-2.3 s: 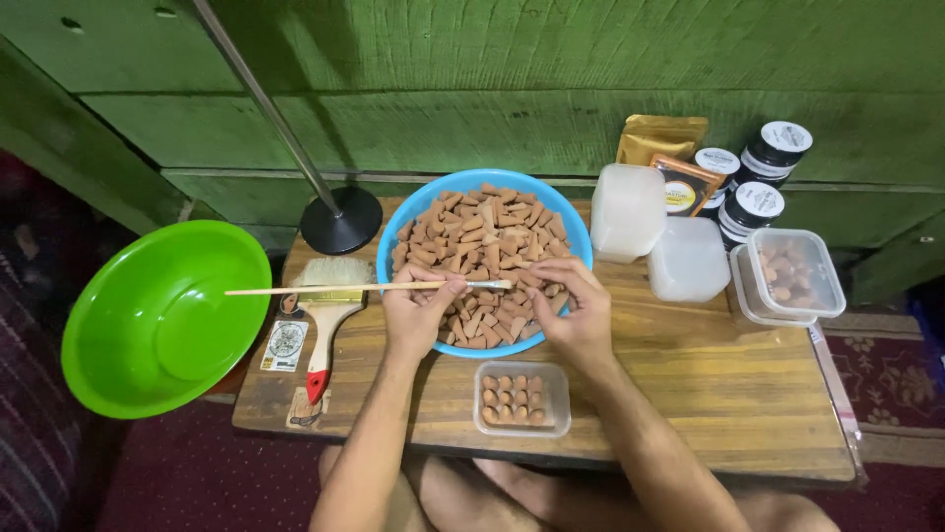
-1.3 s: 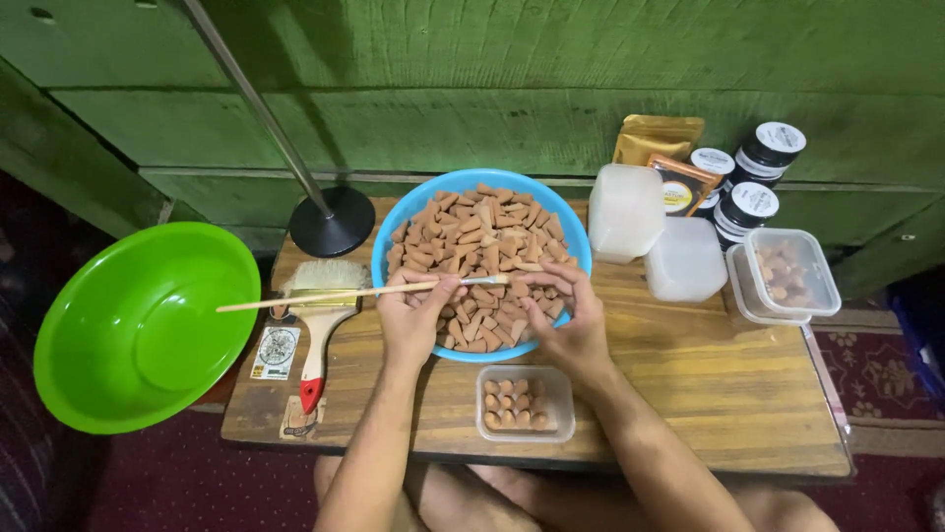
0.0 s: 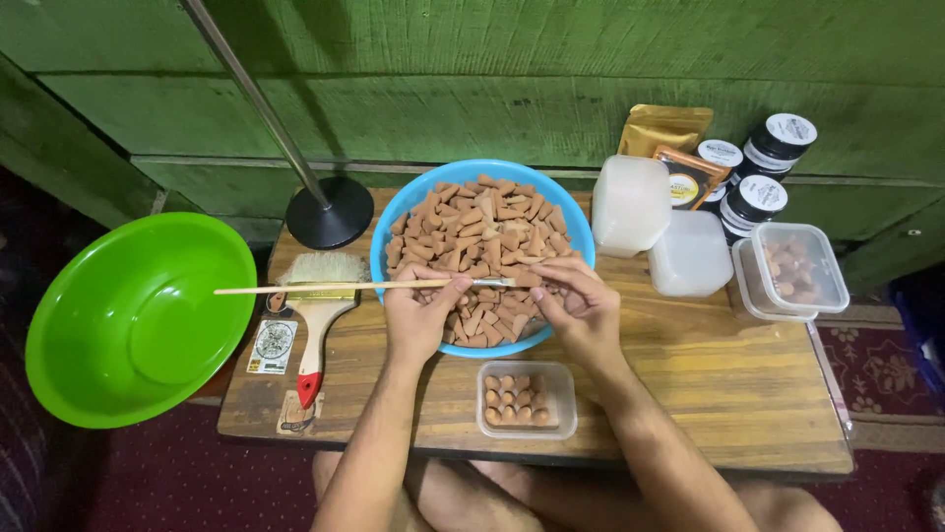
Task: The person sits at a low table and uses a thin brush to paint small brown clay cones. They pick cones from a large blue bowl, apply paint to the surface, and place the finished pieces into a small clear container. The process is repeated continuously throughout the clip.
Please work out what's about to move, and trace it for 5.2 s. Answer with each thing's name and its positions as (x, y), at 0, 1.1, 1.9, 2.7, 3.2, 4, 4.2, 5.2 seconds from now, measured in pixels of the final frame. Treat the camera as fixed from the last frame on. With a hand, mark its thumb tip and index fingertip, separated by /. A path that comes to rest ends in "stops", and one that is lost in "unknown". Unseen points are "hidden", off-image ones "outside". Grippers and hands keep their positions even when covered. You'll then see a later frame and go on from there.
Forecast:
thin wooden paintbrush: (365, 285) (364, 289) (367, 290) (359, 291) (361, 291) (357, 390) (359, 390) (368, 398)
small brown clay cone: (526, 278) (520, 278) (519, 279) (524, 274) (548, 264) (587, 349) (592, 349) hidden
left hand: (465, 283)/(446, 280) (458, 277)/(440, 278) (463, 281)/(442, 281) (461, 276)/(440, 276) (467, 278)/(444, 280) (468, 337)/(442, 343) (472, 338)/(445, 345) (477, 345)/(452, 353)
right hand: (529, 289)/(535, 265) (522, 292)/(533, 264) (515, 292)/(517, 282) (528, 284)/(529, 277) (555, 274)/(543, 261) (589, 369)/(598, 340) (590, 367)/(594, 345) (553, 389)/(557, 401)

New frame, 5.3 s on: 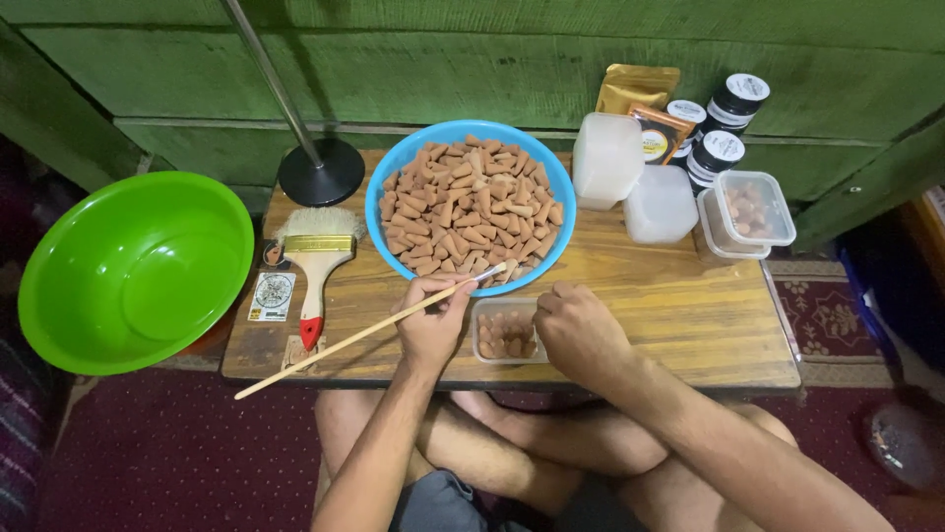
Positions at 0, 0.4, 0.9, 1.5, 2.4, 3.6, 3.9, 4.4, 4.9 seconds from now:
thin wooden paintbrush: (374, 330) (373, 330) (376, 331) (375, 334) (343, 292) (324, 231) stops
left hand: (477, 280)/(455, 288) (475, 278)/(454, 285) (480, 283)/(457, 289) (478, 286)/(455, 292) (446, 245)/(423, 252) (421, 192)/(402, 199) stops
right hand: (545, 319)/(549, 330) (543, 323)/(548, 327) (548, 318)/(556, 322) (541, 321)/(556, 326) (563, 243)/(562, 233) (509, 208)/(507, 199) (512, 206)/(508, 201) (511, 213)/(508, 197) (512, 215)/(508, 196)

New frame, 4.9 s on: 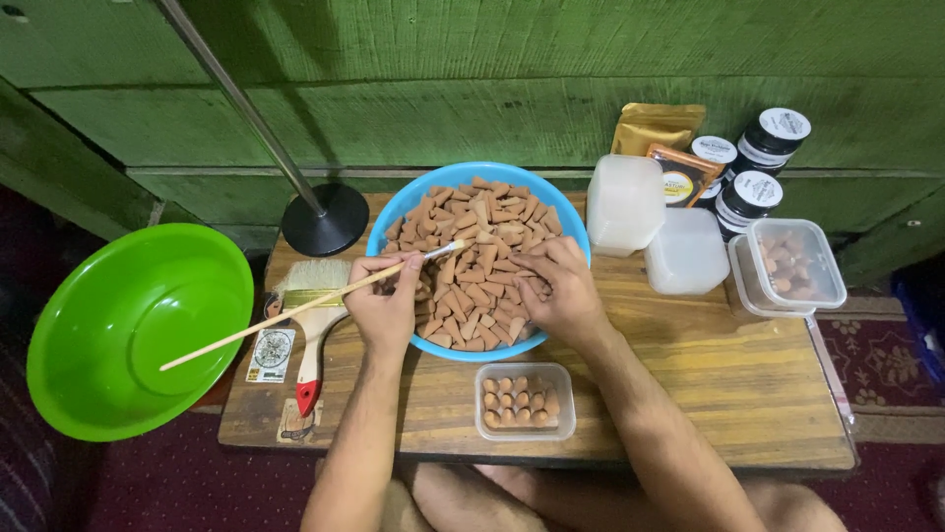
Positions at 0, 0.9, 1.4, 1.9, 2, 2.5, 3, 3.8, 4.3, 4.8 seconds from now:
thin wooden paintbrush: (314, 304) (315, 304) (315, 304) (313, 308) (313, 309) (312, 310) (288, 325) (278, 334) (275, 337) (334, 318)
small brown clay cone: hidden hidden hidden hidden hidden hidden hidden hidden (453, 250) (539, 260)
left hand: (417, 258)/(396, 267) (418, 259)/(396, 268) (418, 258)/(397, 266) (416, 258)/(397, 265) (418, 258)/(396, 266) (418, 258)/(399, 267) (378, 251)/(361, 263) (348, 253)/(334, 267) (348, 252)/(333, 269) (435, 268)/(410, 278)
right hand: (517, 278)/(511, 258) (516, 281)/(507, 272) (540, 260)/(536, 248) (543, 256)/(548, 239) (544, 255)/(548, 238) (537, 263)/(542, 243) (529, 264)/(539, 245) (422, 269)/(422, 258) (453, 264)/(445, 241) (541, 266)/(549, 248)

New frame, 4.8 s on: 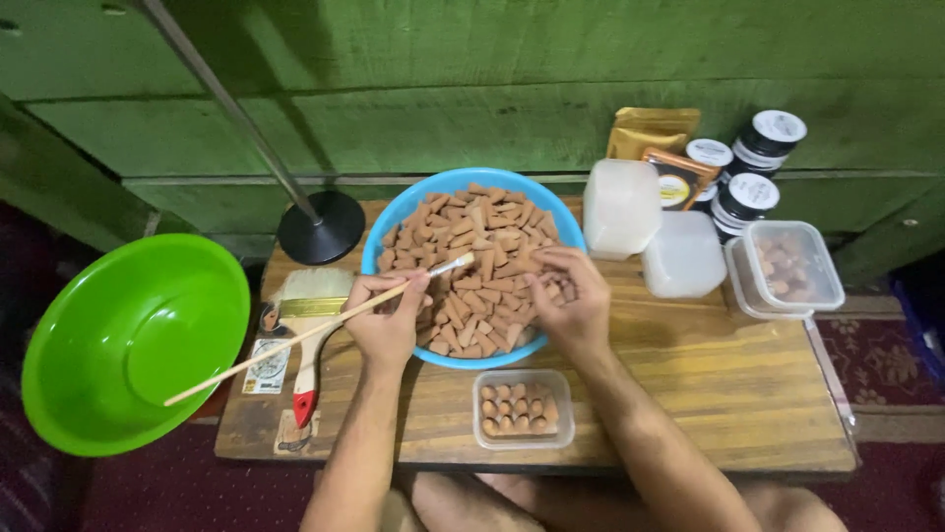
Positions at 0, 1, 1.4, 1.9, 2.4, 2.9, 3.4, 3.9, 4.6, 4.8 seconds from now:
thin wooden paintbrush: (320, 328) (342, 305) stops
small brown clay cone: (527, 266) (508, 275) stops
left hand: (423, 275)/(398, 286) (446, 287)/(423, 286) (448, 288)/(427, 288) (444, 285)/(423, 284) (450, 288)/(426, 287) (457, 290)/(431, 291) (456, 294)/(433, 292) (454, 290)/(431, 290) stops
right hand: (529, 271)/(537, 254) (512, 282)/(526, 253) (505, 290)/(507, 268) stops

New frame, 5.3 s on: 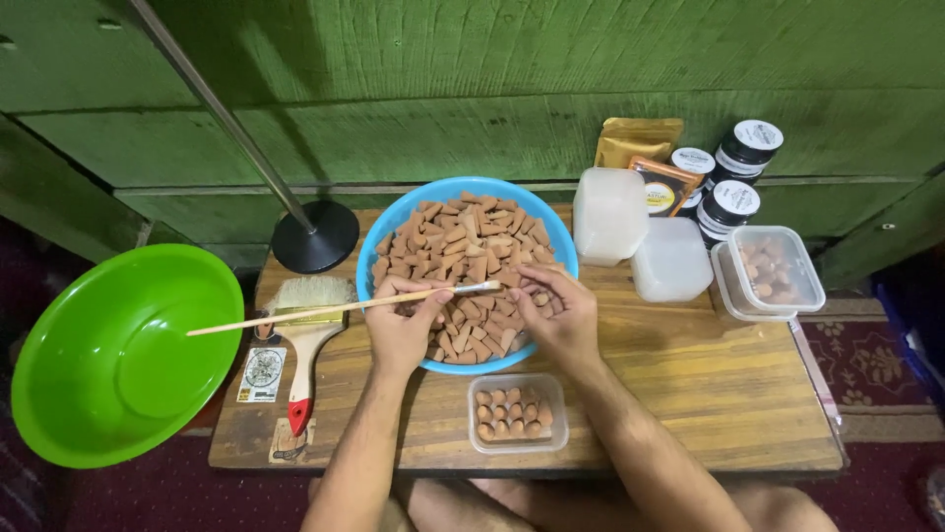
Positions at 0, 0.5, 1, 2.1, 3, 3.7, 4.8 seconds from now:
thin wooden paintbrush: (344, 307) (347, 309) (351, 309) (346, 305) (346, 338) (345, 359) (350, 360)
small brown clay cone: (508, 278) (509, 279) (506, 282) (504, 280) (500, 311) (503, 312) (513, 311)
left hand: (450, 290)/(428, 292) (454, 296)/(428, 296) (454, 294)/(429, 296) (454, 290)/(433, 291) (458, 325)/(436, 325) (458, 328)/(436, 332) (469, 333)/(446, 332)
right hand: (512, 289)/(518, 268) (513, 289)/(515, 270) (507, 294)/(507, 276) (503, 293)/(506, 267) (500, 326)/(498, 288) (506, 326)/(508, 285) (510, 327)/(506, 310)

